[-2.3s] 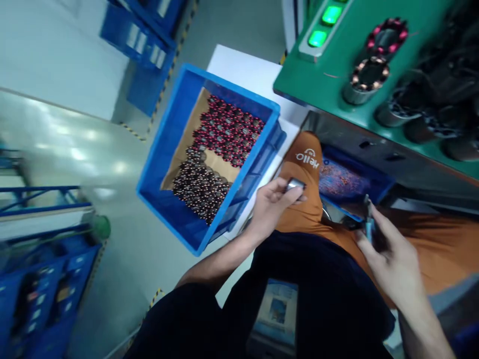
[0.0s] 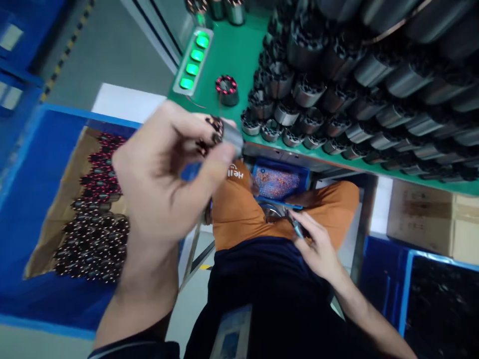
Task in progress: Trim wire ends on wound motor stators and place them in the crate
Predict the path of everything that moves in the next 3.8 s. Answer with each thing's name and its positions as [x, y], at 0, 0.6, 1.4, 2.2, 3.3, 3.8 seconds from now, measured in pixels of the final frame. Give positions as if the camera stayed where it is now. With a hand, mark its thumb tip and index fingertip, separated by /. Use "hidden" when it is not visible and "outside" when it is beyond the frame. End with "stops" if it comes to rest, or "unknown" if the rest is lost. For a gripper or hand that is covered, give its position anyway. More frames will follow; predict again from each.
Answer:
copper-wound motor stator: [223, 139] [282, 208] [282, 196] [284, 193] [98, 206] hidden
blue-handled wire cutters: [296, 225] [311, 221] [303, 215] [303, 213] [289, 200] [287, 207]
left hand: [229, 135]/[226, 134] [295, 214]/[290, 215] [291, 200]/[281, 198] [294, 190]/[285, 193] [114, 208]/[85, 202] [238, 107]/[224, 78]
right hand: [292, 234]/[282, 212] [309, 240]/[297, 204] [301, 226]/[296, 195] [295, 218]/[292, 193] [285, 210]/[291, 184] [287, 219]/[282, 194]

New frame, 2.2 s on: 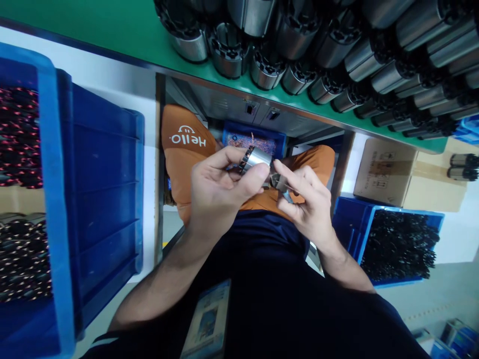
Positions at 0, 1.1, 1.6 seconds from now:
copper-wound motor stator: [257, 163] outside hidden
blue-handled wire cutters: [282, 185] [265, 170] [263, 178]
left hand: [271, 157]/[259, 162] outside outside
right hand: [273, 192]/[269, 162] [261, 181]/[266, 151] [264, 192]/[257, 163]

